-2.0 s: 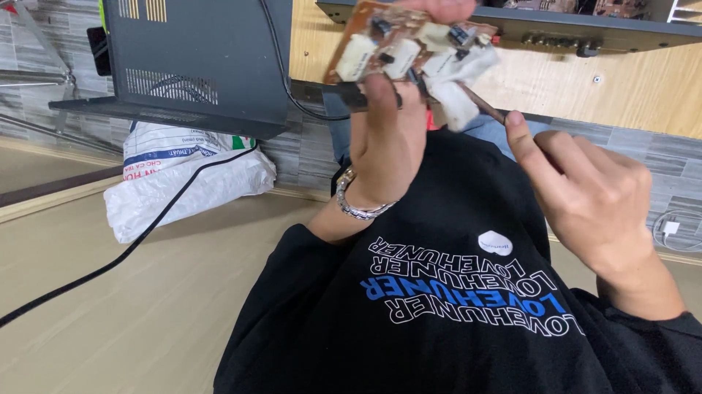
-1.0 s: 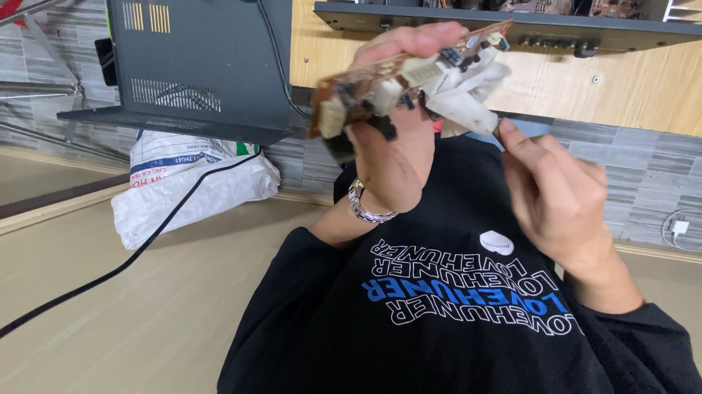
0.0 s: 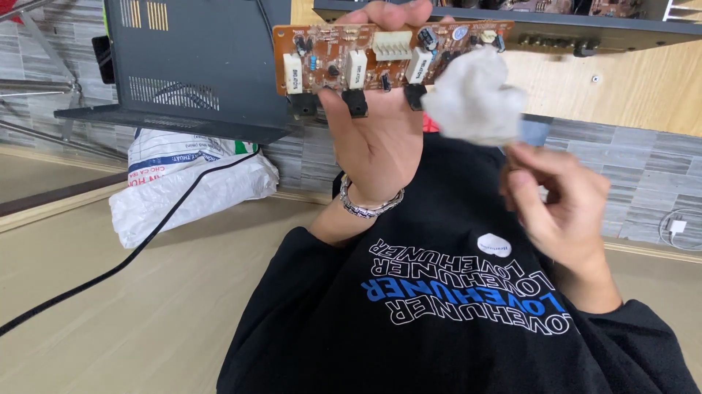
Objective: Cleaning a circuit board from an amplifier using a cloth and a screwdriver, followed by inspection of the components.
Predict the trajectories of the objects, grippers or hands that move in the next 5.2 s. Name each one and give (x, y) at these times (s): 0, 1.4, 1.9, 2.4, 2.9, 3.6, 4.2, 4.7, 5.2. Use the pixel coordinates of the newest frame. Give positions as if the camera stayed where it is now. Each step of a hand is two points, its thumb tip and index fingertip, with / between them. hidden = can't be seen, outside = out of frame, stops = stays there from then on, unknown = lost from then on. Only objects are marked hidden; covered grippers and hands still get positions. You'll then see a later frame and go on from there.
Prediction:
brown circuit board: (389, 57) (398, 107) (392, 99) (381, 88) (372, 42) outside outside outside outside
white cleaning cloth: (477, 96) (456, 101) (450, 96) (445, 98) (491, 101) outside (563, 29) (538, 21) outside
screwdriver with pink-red handle: (513, 162) (460, 167) (442, 175) (447, 177) (508, 167) outside (645, 38) (640, 39) (635, 39)
left hand: (324, 91)/(368, 13) (338, 154)/(370, 98) (325, 151)/(356, 101) (310, 121)/(344, 67) (322, 77)/outside outside outside outside outside
right hand: (513, 172)/(516, 150) (464, 180)/(464, 156) (450, 184)/(448, 160) (456, 187)/(447, 163) (510, 181)/(517, 157) outside (681, 45)/(658, 31) (660, 42)/(613, 26) (677, 55)/(654, 32)

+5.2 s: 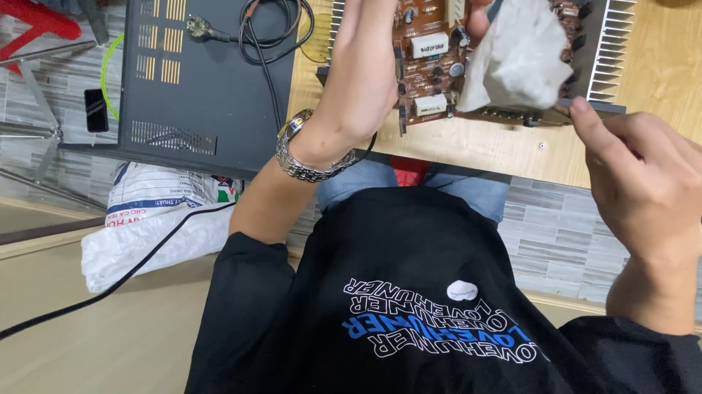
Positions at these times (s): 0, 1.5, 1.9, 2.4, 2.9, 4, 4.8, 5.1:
brown circuit board: (430, 46) (459, 65) (453, 66) (411, 58) (406, 60) (405, 56) stops
white cleaning cloth: (516, 60) (470, 126) (472, 117) (473, 105) (463, 100) (483, 84) (456, 105) (458, 101)
screwdriver with pink-red handle: (565, 106) (561, 119) (557, 105) (534, 118) (515, 110) (538, 115) (505, 129) (505, 124)
left hand: (388, 31)/outside (454, 10)/(503, 40) (454, 11)/(499, 48) (367, 1)/outside outside/(443, 16) outside/(414, 5) (362, 0)/outside outside/(426, 1)
right hand: (596, 120)/(577, 102) (570, 117)/(526, 103) (579, 102)/(529, 90) (554, 124)/(548, 111) (533, 111)/(527, 108) (555, 120)/(555, 115) (537, 132)/(518, 123) (531, 128)/(519, 121)

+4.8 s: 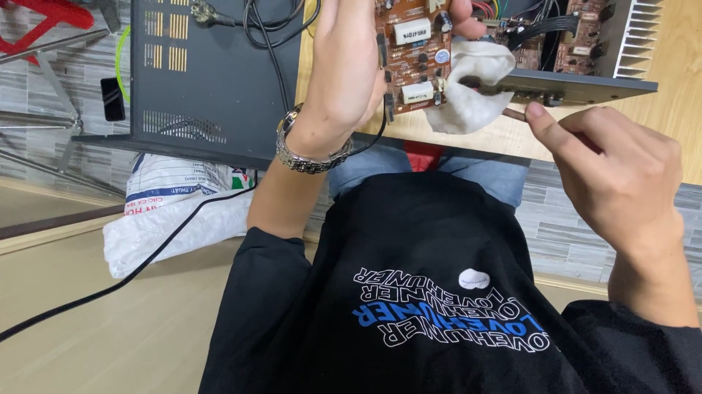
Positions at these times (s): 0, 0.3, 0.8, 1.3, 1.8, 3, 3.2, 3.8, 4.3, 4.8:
brown circuit board: (414, 37) (412, 34) (419, 17) (412, 20) (401, 35) (398, 46) (390, 35) (392, 34) (470, 57) (526, 76)
white cleaning cloth: (469, 90) (472, 86) (474, 86) (485, 57) (483, 62) (460, 78) (456, 65) (476, 60) (482, 130) (499, 162)
screwdriver with pink-red handle: (522, 116) (524, 110) (532, 115) (514, 106) (507, 112) (508, 119) (509, 124) (589, 120) (551, 99) (563, 139)
left hand: outside outside outside outside (299, 19)/outside (297, 29)/(433, 7) (280, 21)/outside (295, 24)/outside (424, 53)/(500, 23) (501, 44)/(564, 70)
right hand: (557, 119)/(537, 109) (551, 114)/(538, 106) (539, 125)/(531, 105) (515, 133)/(511, 99) (512, 137)/(505, 110) (512, 142)/(507, 117) (517, 152)/(509, 125) (537, 166)/(545, 112) (484, 133)/(492, 114) (505, 157)/(508, 159)

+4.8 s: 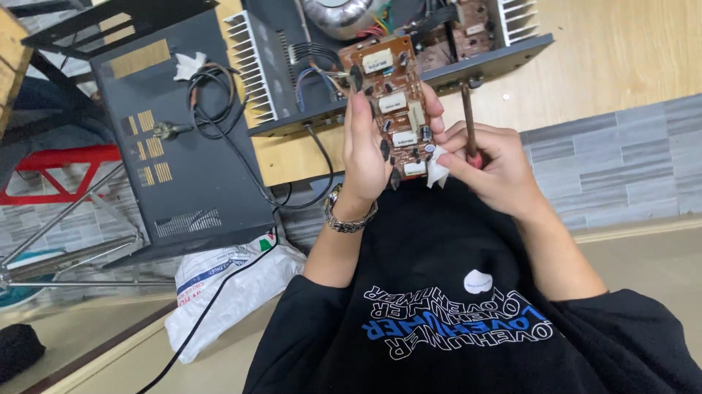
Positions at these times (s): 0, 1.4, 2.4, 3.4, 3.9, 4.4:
brown circuit board: (392, 107) (384, 177) (399, 180) (396, 182) (389, 172) (387, 169)
white cleaning cloth: (438, 166) (414, 179) (422, 179) (477, 162) (475, 160) (480, 163)
screwdriver with pink-red handle: (471, 134) outside (558, 89) hidden hidden hidden
left hand: (357, 93)/(421, 90) (411, 184)/(392, 162) (422, 186)/(399, 150) (372, 165)/(400, 148) (405, 184)/(392, 153) (409, 181)/(382, 151)
right hand: (441, 160)/(445, 161) outside unknown

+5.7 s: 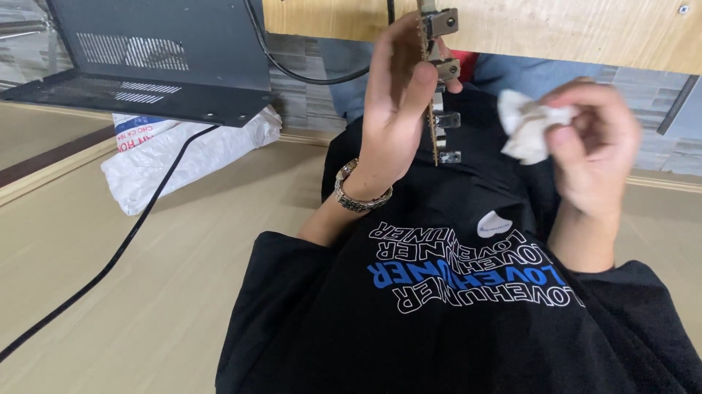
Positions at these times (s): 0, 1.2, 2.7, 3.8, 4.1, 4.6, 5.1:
brown circuit board: (434, 79) (405, 67) (393, 73) (413, 70) stops
white cleaning cloth: (531, 126) (482, 124) (525, 139) (484, 167) (435, 180) (431, 179) (502, 158)
left hand: (430, 70)/(423, 17) (389, 54)/(378, 2) (349, 38)/outside (371, 43)/(452, 2) (384, 44)/(455, 6) (377, 46)/(455, 6) (369, 43)/(450, 1)
right hand: (549, 127)/(560, 98) (478, 116)/(482, 102) (535, 125)/(544, 104) (490, 148)/(478, 121) (435, 163)/(413, 125) (435, 161)/(410, 128) (511, 143)/(522, 121)

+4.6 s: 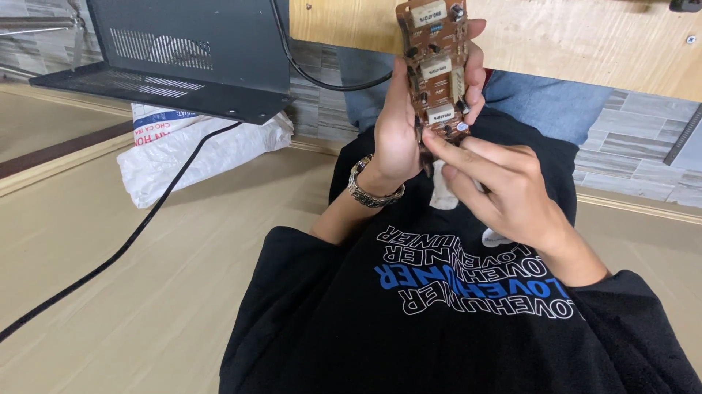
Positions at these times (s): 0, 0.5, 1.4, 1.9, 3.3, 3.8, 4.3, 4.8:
brown circuit board: (438, 81) (435, 79) (436, 84) (431, 98) (447, 100) (437, 115) (401, 91) (490, 61)
white cleaning cloth: (445, 186) (513, 172) (529, 153) (532, 136) hidden hidden hidden hidden
left hand: (404, 56)/(480, 24) (396, 52)/(476, 20) (397, 60)/(476, 70) (421, 71)/(453, 49) (438, 81)/(470, 56) (426, 105)/(453, 58) (386, 112)/(419, 30) (463, 87)/(460, 14)
right hand: (449, 170)/(428, 136) (523, 158)/(534, 138) (544, 151)/(559, 129) (550, 136)/(564, 113) unknown

